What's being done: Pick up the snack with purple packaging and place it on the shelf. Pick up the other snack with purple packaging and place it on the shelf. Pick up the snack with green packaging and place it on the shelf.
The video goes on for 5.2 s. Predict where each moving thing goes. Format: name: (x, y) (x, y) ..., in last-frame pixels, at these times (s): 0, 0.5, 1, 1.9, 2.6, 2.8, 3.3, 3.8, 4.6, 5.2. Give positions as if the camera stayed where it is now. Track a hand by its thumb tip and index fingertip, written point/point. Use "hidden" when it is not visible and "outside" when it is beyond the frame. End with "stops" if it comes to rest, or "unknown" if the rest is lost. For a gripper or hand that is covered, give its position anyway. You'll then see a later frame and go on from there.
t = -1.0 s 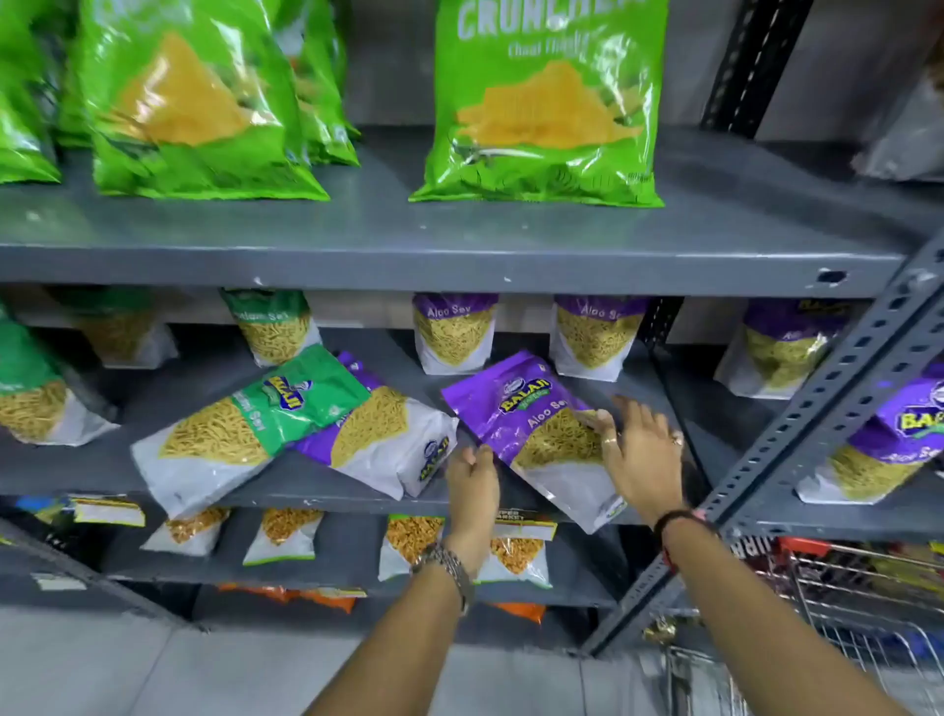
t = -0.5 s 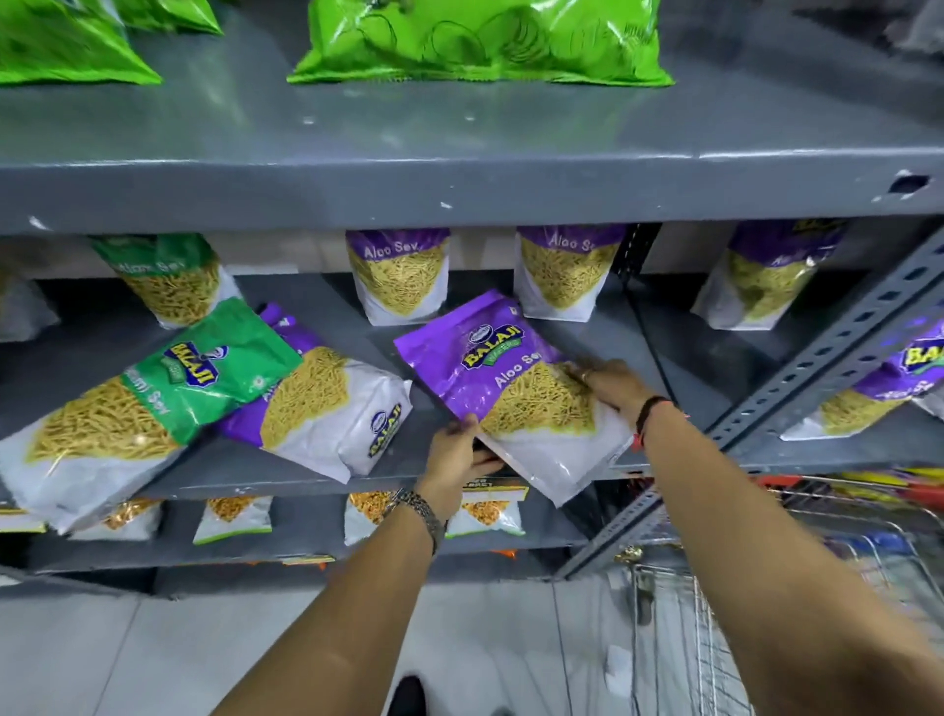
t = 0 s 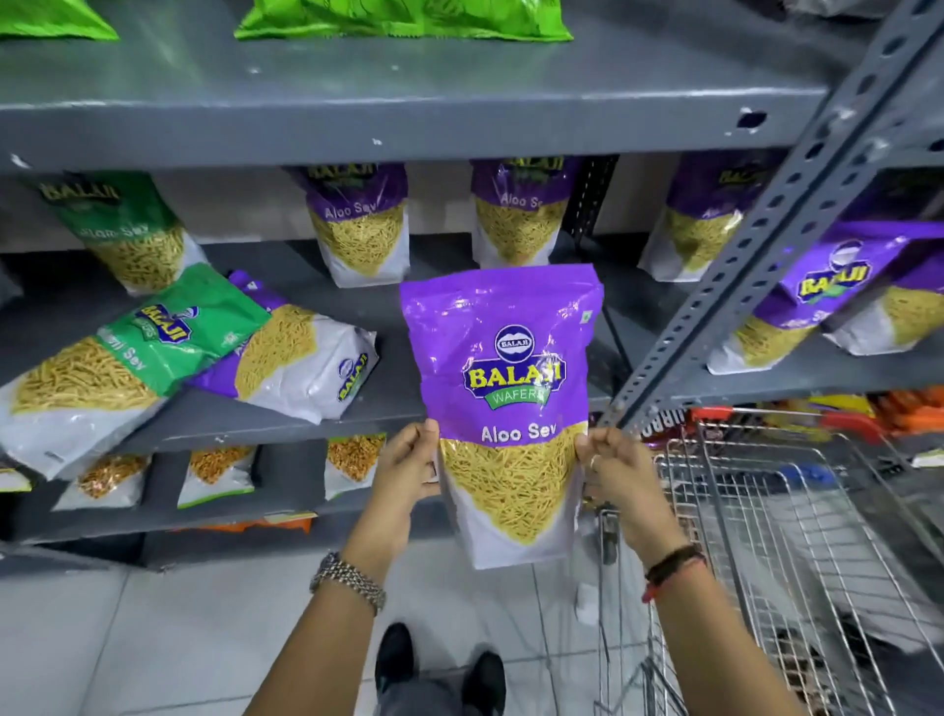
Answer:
purple Balaji Aloo Sev packet: (506, 415) (533, 427) (498, 300) (513, 274) stops
purple Balaji Aloo Sev packet: (283, 356) (283, 356) (283, 356) (285, 352) (309, 364) (338, 385) (393, 396) (343, 357) (343, 287) (343, 287)
left hand: (437, 420)/(450, 432) (454, 430)/(471, 438) (425, 290)/(431, 303) (207, 377)/(209, 372) (246, 400)/(242, 389) (272, 405)/(279, 398) (317, 390)/(326, 385) (268, 365)/(284, 358) (225, 307)/(238, 292) (69, 347)/(90, 359)
right hand: (579, 444)/(574, 451) (614, 464)/(615, 475) (557, 333)/(551, 322) (378, 328)/(362, 341) (350, 347)/(356, 355) (394, 385)/(394, 404) (456, 437)/(448, 455) (407, 393)/(400, 404) (408, 376)/(399, 366) (167, 376)/(170, 391)

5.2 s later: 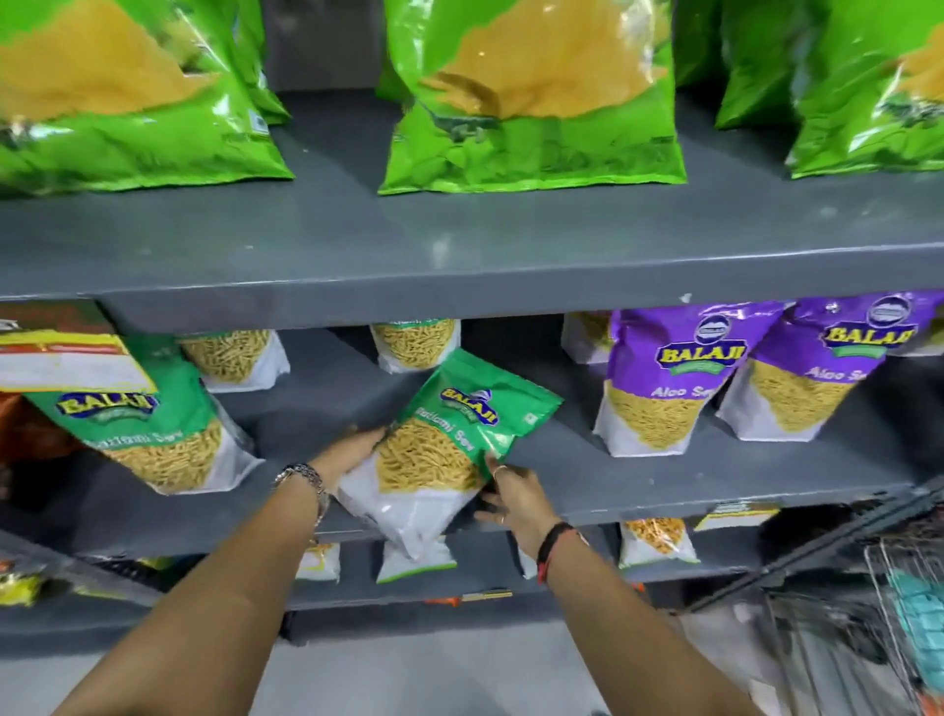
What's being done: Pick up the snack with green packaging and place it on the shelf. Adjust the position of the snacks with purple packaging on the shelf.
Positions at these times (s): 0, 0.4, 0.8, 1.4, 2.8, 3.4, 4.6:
purple Balaji Aloo Sev packet: (674, 378) (674, 378) (674, 378) (674, 378) (674, 378) (670, 376) (642, 378)
green Balaji Ratlami Sev packet: (443, 449) (471, 482) (532, 538) (392, 402) (417, 392) stops
left hand: (389, 428)/(393, 438) (415, 465)/(418, 486) (447, 538)/(459, 550) (324, 417)/(321, 425) (351, 453)/(357, 453) (605, 421)/(604, 418) (782, 385)/(764, 395)
right hand: (481, 457)/(478, 471) (521, 508)/(522, 525) (594, 567)/(577, 558) (456, 396)/(443, 394) (515, 448)/(519, 439) (697, 419)/(694, 410) (866, 397)/(817, 398)

